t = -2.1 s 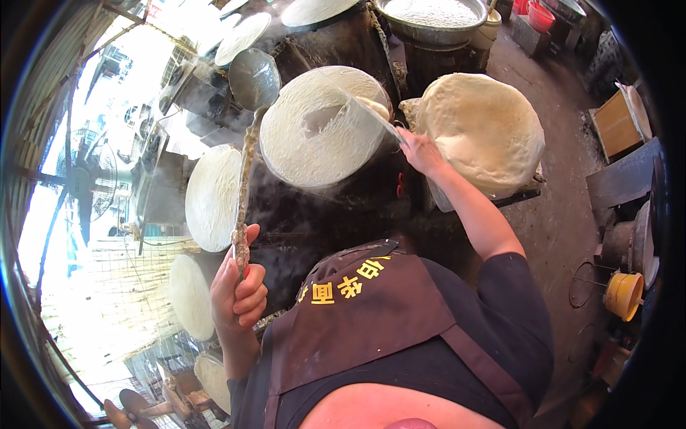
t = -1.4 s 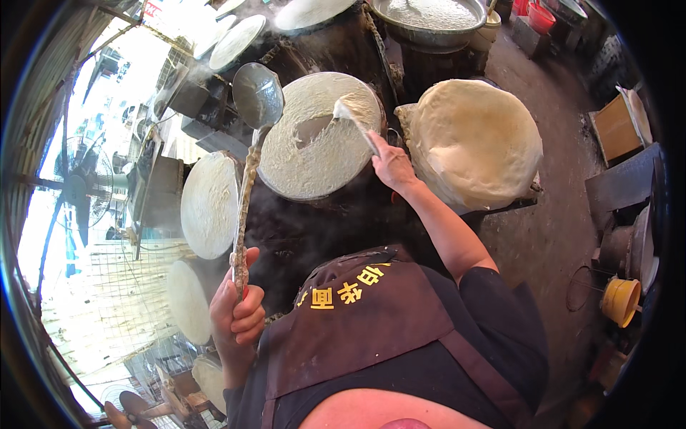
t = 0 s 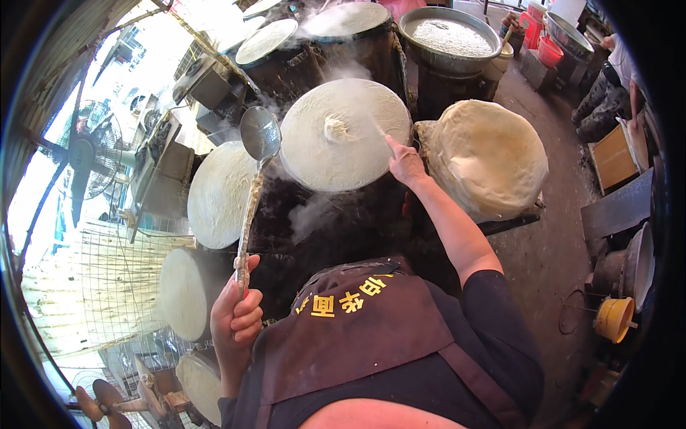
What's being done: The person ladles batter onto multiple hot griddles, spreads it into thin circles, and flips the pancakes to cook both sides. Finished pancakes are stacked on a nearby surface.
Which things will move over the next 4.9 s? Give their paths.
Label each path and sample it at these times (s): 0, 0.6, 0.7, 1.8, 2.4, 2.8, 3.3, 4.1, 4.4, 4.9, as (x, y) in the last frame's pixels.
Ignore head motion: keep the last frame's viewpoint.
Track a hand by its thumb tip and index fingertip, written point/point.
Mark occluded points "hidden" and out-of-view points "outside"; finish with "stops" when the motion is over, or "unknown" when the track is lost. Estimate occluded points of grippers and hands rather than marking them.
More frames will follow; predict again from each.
long-handled metal ladle: (254, 193) (284, 178) (287, 175) (284, 242) (276, 346) (260, 413) outside outside outside outside
long flat spreading spatula: (382, 132) (367, 175) (368, 175) (380, 176) (320, 228) (238, 412) outside outside outside outside
thin round cooked pancake: hidden hidden hidden outside outside outside outside outside outside (356, 345)
left hand: (230, 281)/(252, 261) (283, 217)/(286, 205) (288, 213)/(289, 201) (284, 305)/(291, 282) (292, 368)/(293, 352) (276, 423)/(277, 409) outside outside outside outside
right hand: (393, 158)/(388, 139) (398, 209)/(393, 184) (397, 212)/(393, 187) (410, 212)/(397, 190) (378, 245)/(360, 229) (284, 386)/(258, 395) outside outside (291, 416)/(290, 418) (363, 308)/(363, 305)

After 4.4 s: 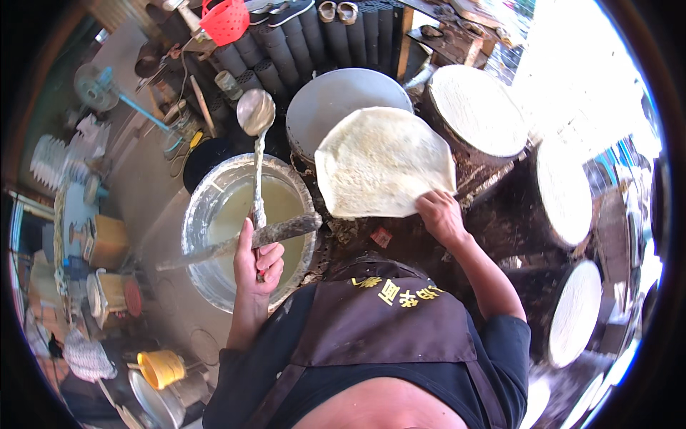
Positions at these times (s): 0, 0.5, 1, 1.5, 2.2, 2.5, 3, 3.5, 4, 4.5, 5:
long-handled metal ladle: (258, 177) (377, 247) (444, 321) (447, 355) (399, 314) (268, 222) (256, 265) (273, 271) (238, 279) (201, 269) (225, 229)
long flat spreading spatula: (244, 242) (299, 272) (336, 311) (335, 347) (298, 276) (348, 236) (349, 247) (340, 260) (312, 270) (273, 248) (316, 211)
thin round cooked pancake: (384, 162) (437, 368) outside outside outside outside hidden hidden hidden hidden hidden
left hand: (243, 222)/(265, 215) (314, 266)/(335, 264) (355, 319)/(383, 308) (361, 357)/(390, 340) (349, 329)/(367, 309) (256, 267)/(254, 242) (249, 297)/(250, 278) (262, 291)/(267, 275) (232, 334)/(235, 313) (220, 310)/(212, 284) (224, 266)/(231, 243)
right hand: (424, 210)/(423, 208) (441, 369)/(441, 370) outside outside (335, 357)/(354, 333) (354, 319)/(363, 300) (360, 315)/(366, 293) (364, 323)/(365, 301) (370, 319)/(361, 301) (322, 290)/(310, 270) (355, 251)/(347, 232)

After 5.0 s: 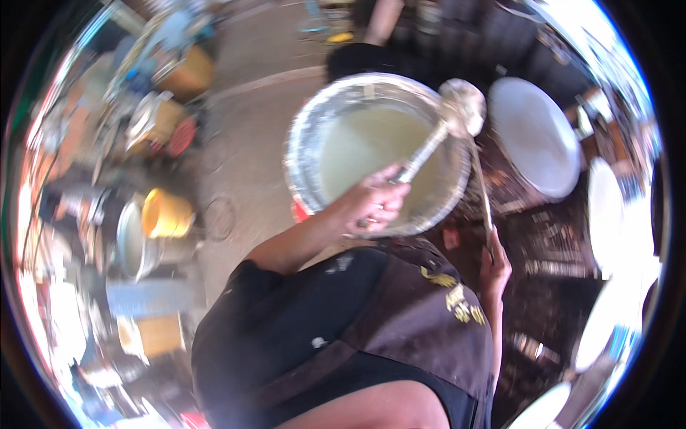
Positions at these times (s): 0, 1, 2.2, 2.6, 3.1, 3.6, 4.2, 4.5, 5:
long-handled metal ladle: (427, 150) (559, 61) (349, 98) (378, 112) (415, 128) (436, 155) (453, 169) (442, 166) (446, 150)
long flat spreading spatula: (481, 193) (564, 185) (539, 126) (535, 121) (533, 125) (542, 130) (527, 122) (526, 114) (525, 131)
left hand: (405, 187)/(411, 165) (546, 99)/(545, 78) (332, 154)/(345, 144) (360, 170)/(371, 157) (403, 190)/(410, 177) (428, 203)/(435, 190) (458, 208)/(459, 194) (442, 218)/(449, 203) (448, 214)/(451, 197)
right hand: (488, 250)/(495, 231) (547, 234)/(558, 219) (538, 159)/(538, 145) (537, 159)/(536, 142) (547, 167)/(544, 148) (559, 161)/(557, 141) (557, 158)/(549, 141) (557, 153)/(551, 140) (562, 158)/(555, 149)

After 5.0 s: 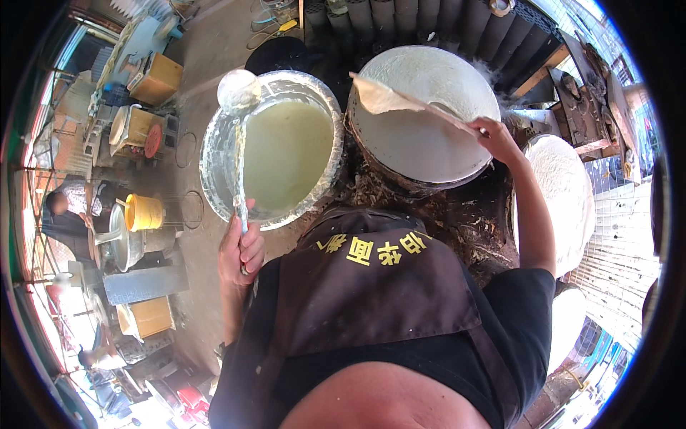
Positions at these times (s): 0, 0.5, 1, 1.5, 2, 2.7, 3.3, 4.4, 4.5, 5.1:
long-handled metal ladle: (239, 161) (245, 165) (262, 149) (223, 132) (248, 147) (262, 147) (287, 126) (352, 152) (357, 149) (427, 173)
long flat spreading spatula: (423, 105) (428, 119) (459, 166) (370, 137) (455, 173) (453, 165) (462, 119) (463, 150) (463, 147) (421, 162)
left hand: (235, 218)/(250, 201) (239, 223)/(256, 208) (242, 199)/(263, 188) (204, 179)/(226, 167) (221, 182)/(245, 174) (228, 193)/(256, 184) (235, 197)/(268, 183) (301, 192)/(329, 188) (312, 185)/(337, 182) (428, 190)/(429, 198)
right hand: (485, 134)/(472, 124) (487, 130)/(479, 125) (512, 210)/(508, 198) (372, 193)/(382, 173) (434, 224)/(446, 207) (454, 214)/(460, 197) (468, 181)/(475, 164) (467, 192)/(469, 168) (469, 195)/(473, 172) (420, 217)/(431, 194)

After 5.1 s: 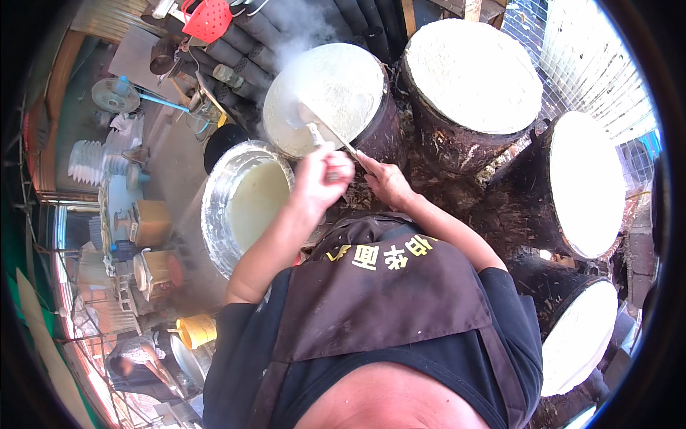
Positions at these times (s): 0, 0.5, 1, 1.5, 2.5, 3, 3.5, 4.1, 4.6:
long-handled metal ladle: (314, 132) (255, 166) (254, 153) (293, 173) (355, 160) (331, 159) (323, 170) (317, 177) (329, 197)
long flat spreading spatula: (334, 135) (332, 131) (329, 162) (370, 151) (486, 162) (448, 199) (491, 155) (440, 180) (483, 184)
left hand: (327, 142)/(331, 147) (239, 205)/(253, 190) (248, 190)/(255, 170) (266, 200)/(282, 185) (313, 185)/(332, 170) (290, 186)/(309, 169) (276, 193)/(296, 184) (277, 193)/(292, 192) (290, 218)/(311, 206)
right hand: (369, 174)/(362, 151) (391, 168)/(371, 151) (369, 220)/(362, 187) (383, 225)/(388, 194) (472, 238)/(480, 211) (437, 260)/(450, 240) (474, 196)/(488, 183) (430, 237)/(439, 210) (456, 226)/(470, 206)

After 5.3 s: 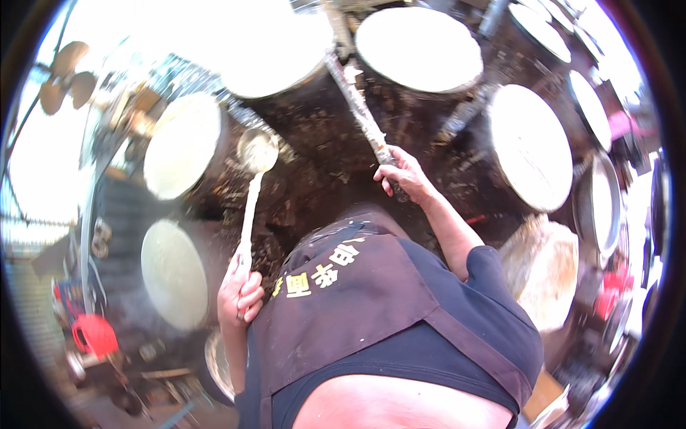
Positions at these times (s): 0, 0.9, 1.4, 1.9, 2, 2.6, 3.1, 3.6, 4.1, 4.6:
long-handled metal ladle: (250, 209) (292, 138) (296, 122) (281, 113) (289, 118) (302, 132) (295, 130) (319, 137) (343, 131) (347, 130)
long flat spreading spatula: (364, 120) (483, 71) (473, 80) (476, 94) (478, 99) (461, 115) (434, 124) (427, 134) (504, 182) (489, 184)
left hand: (237, 269)/(242, 251) (263, 196)/(274, 179) (261, 177)/(272, 161) (244, 171)/(257, 152) (249, 176)/(260, 156) (261, 174)/(273, 165) (257, 174)/(271, 160) (272, 177)/(288, 166) (293, 160)/(309, 153) (296, 158)/(313, 152)
right hand: (382, 166)/(380, 151) (474, 110)/(481, 99) (470, 110)/(471, 103) (460, 125)/(473, 116) (459, 132)/(477, 121) (462, 172)/(465, 144) (446, 180)/(448, 153) (429, 176)/(434, 153) (479, 232)/(497, 211) (465, 245)/(484, 219)

